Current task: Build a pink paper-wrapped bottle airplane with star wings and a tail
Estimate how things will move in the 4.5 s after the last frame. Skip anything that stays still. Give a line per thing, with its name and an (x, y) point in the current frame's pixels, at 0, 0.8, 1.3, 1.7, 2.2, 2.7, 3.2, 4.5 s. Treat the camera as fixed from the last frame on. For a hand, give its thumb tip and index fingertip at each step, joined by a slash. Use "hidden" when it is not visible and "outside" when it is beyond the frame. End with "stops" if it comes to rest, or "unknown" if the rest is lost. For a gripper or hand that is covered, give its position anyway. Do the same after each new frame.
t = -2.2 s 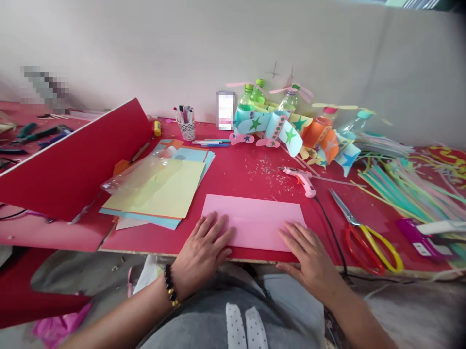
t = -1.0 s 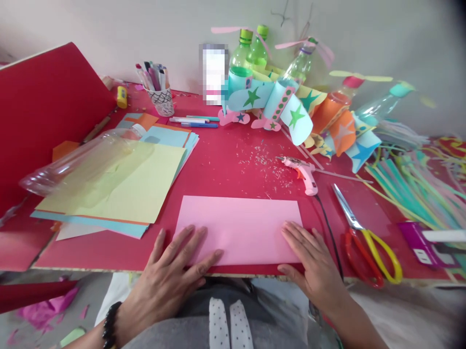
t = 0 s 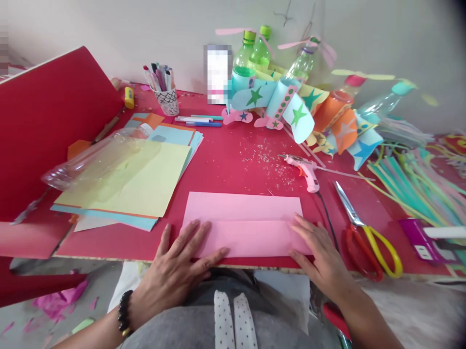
right hand: (293, 249)/(290, 226) (293, 251)/(290, 227) (284, 262)/(285, 232) (285, 261)/(287, 233) (303, 261)/(299, 246) (304, 260)/(300, 251) (304, 260)/(301, 251) (301, 263)/(300, 251)

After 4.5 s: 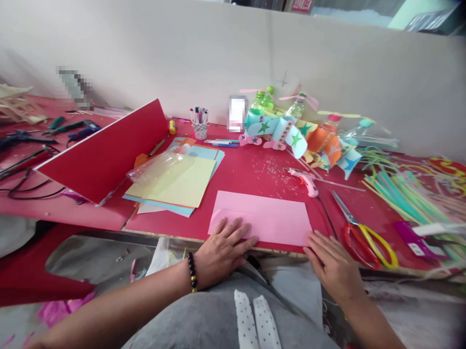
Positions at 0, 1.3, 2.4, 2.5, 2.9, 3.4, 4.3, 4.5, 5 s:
pink paper sheet: (261, 217) (261, 217) (259, 218) (260, 219) (259, 220) (259, 214) (258, 215) (257, 215) (252, 218)
left hand: (247, 262)/(258, 239) (224, 252)/(238, 234) (225, 212)/(218, 216) (223, 211)/(216, 217) (215, 209)/(215, 208) (254, 246)/(261, 222) (226, 252)/(246, 234) (234, 255)/(251, 237) (230, 254)/(249, 242)
right hand: (308, 250)/(307, 240) (295, 261)/(305, 232) (296, 258)/(307, 232) (296, 258)/(307, 232) (296, 257)/(305, 232) (260, 241)/(264, 212) (261, 236)/(262, 208) (256, 235)/(253, 205) (294, 234)/(297, 206)

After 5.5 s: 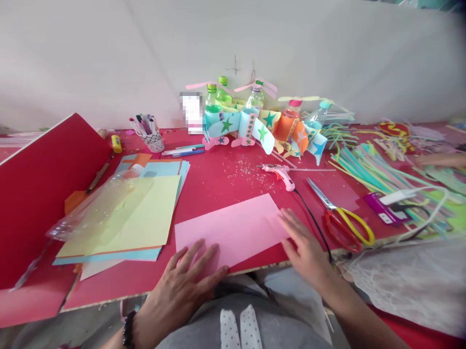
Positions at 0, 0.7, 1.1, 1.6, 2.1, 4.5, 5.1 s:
pink paper sheet: (229, 234) (214, 215) (210, 206) (208, 205) (206, 203) (237, 216) (236, 215)
scissors with red and yellow handles: (336, 212) (336, 212) (336, 212) (336, 212) (336, 212) (327, 322) (318, 317)
left hand: (214, 290)/(228, 268) (214, 285)/(219, 260) (213, 285)/(217, 259) (211, 286)/(218, 260) (208, 282)/(218, 251) (262, 261)/(263, 253) (270, 271)/(270, 244)
right hand: (286, 236)/(275, 214) (240, 231)/(232, 217) (235, 209)/(229, 198) (230, 191)/(230, 177) (225, 181)/(226, 168) (352, 312)/outside (341, 302)/outside

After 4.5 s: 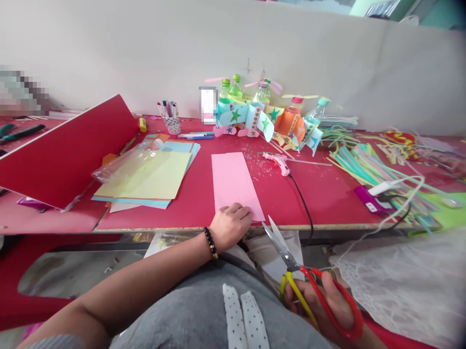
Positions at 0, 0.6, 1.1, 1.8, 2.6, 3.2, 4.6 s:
pink paper sheet: (234, 184) (233, 184) (233, 185) (234, 184) (242, 185) hidden (247, 191)
scissors with red and yellow handles: (299, 273) (293, 269) (291, 264) (283, 250) stops
left hand: (250, 220)/(252, 216) (256, 230)/(259, 210) (255, 230)/(260, 210) (256, 231)/(260, 210) (259, 207)/(255, 187) unknown
right hand: (321, 267)/(292, 301) (313, 258)/(281, 291) (311, 255)/(277, 283) (298, 241)/(269, 263) (303, 243)/(269, 261) (299, 240)/(270, 258) (299, 239)/(270, 253)

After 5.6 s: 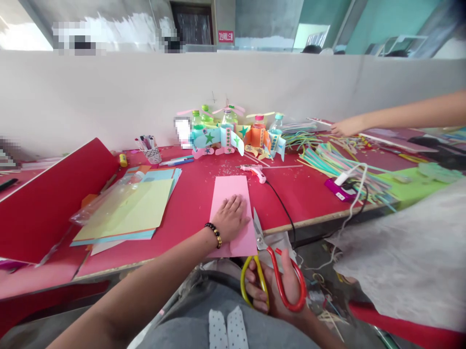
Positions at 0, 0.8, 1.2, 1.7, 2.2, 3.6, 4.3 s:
pink paper sheet: (232, 211) (231, 213) (231, 222) (230, 222) (231, 223) (229, 233) (232, 238)
scissors with red and yellow handles: (265, 256) (262, 245) (265, 257) (264, 248) (264, 243) (266, 245) (271, 255)
left hand: (247, 216)/(246, 201) (249, 221)/(247, 203) (248, 224)/(249, 208) (248, 215)/(247, 200) (249, 216)/(248, 200) (253, 217)/(253, 202) (259, 218)/(262, 204)
right hand: (282, 249)/(255, 268) (282, 238)/(255, 257) (287, 249)/(257, 274) (280, 242)/(255, 261) (279, 236)/(256, 256) (281, 239)/(255, 257) (288, 249)/(261, 271)

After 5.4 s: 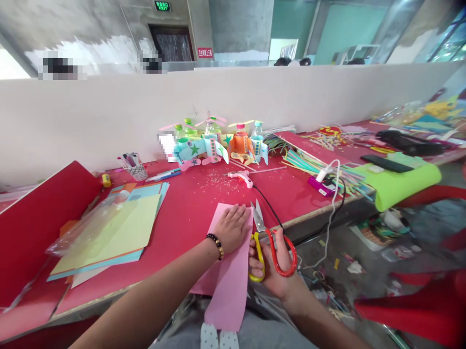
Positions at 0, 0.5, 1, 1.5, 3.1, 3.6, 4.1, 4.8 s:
pink paper sheet: (222, 246) (198, 228) (191, 225) (190, 224) (180, 189) (177, 184) stops
narrow pink paper strip: (232, 281) (215, 229) (206, 224) (204, 221) hidden hidden (242, 230) (221, 224)
scissors with red and yellow handles: (265, 238) (285, 245) (269, 225) (259, 213) (258, 208) stops
left hand: (249, 225)/(250, 210) (212, 197)/(211, 188) (202, 213)/(195, 199) (203, 251)/(207, 246) (157, 193)/(168, 195) (139, 179)/(151, 180) (139, 192)/(145, 181) (211, 258)/(214, 247)
right hand: (278, 229)/(255, 245) (290, 246)/(273, 256) unknown

